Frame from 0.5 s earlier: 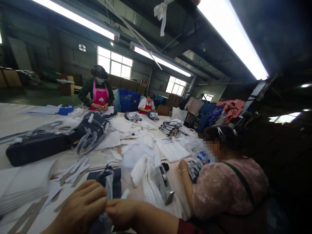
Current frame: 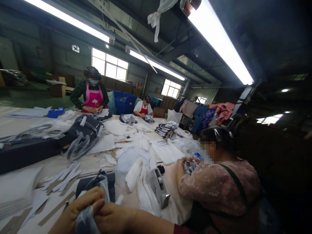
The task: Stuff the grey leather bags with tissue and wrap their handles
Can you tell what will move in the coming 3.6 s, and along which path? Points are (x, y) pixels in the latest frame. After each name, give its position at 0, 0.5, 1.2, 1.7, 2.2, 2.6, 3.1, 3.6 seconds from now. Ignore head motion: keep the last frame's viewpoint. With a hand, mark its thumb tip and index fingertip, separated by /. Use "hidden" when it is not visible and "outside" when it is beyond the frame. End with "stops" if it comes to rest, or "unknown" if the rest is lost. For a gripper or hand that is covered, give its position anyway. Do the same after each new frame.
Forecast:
grey strap in clear plastic sleeve: (88, 218) (88, 223) (95, 206) (92, 198) (95, 209) (105, 207) (103, 208) (97, 208)
left hand: (102, 201)/(99, 215) (104, 198)/(107, 201) (95, 195)/(92, 210) (93, 200)/(88, 208) (100, 219)/(97, 229) (102, 229)/outside outside (93, 208)/(98, 218)

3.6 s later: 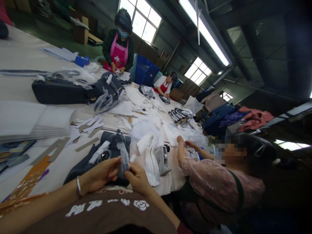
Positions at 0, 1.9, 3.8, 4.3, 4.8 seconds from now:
grey strap in clear plastic sleeve: (124, 159) (113, 154) (116, 151) stops
white tissue wrap: (133, 159) (133, 159) (128, 162) (128, 160) (123, 158)
left hand: (123, 158)/(125, 166) (113, 154)/(115, 161) (120, 154)/(118, 158) (121, 152)/(122, 154) (122, 153)/(123, 155)
right hand: (126, 172)/(123, 172) (113, 167)/(111, 167) (125, 158)/(126, 160) (127, 158)/(127, 160) (123, 157)/(123, 161)

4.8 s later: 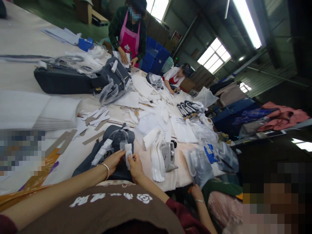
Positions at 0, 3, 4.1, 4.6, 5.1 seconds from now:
dark grey leather bag: (107, 156) (113, 159) (119, 152) stops
grey strap in clear plastic sleeve: (124, 147) (130, 151) (128, 148) stops
small cardboard strip: hidden (117, 145) hidden hidden (124, 157)
left hand: (128, 151)/(129, 152) (121, 150)/(115, 157) (129, 158)/(129, 158) unknown
right hand: (129, 156)/(129, 159) (133, 152)/(130, 155) (132, 153)/(134, 154) (131, 154)/(135, 156) (131, 154)/(135, 156)

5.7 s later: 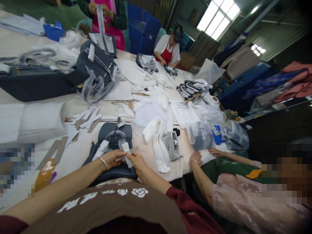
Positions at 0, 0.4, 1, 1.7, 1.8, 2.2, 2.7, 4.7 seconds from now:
grey strap in clear plastic sleeve: (124, 148) (124, 148) (124, 148) (128, 154) (128, 155) (129, 155) (128, 154) (127, 149)
small cardboard strip: (120, 159) (120, 158) (120, 156) (132, 149) (133, 148) (134, 149) (133, 149) hidden
left hand: (129, 153)/(126, 153) (128, 157)/(126, 157) (119, 165)/(125, 155) (128, 154)/(127, 158) (129, 154)/(128, 157) (133, 154)/(130, 153) (129, 153)/(130, 147) (131, 151)/(129, 154)

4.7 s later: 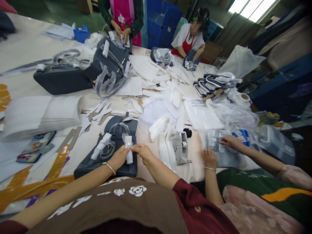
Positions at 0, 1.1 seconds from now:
right hand: (131, 148)/(133, 149) (128, 155)/(127, 151)

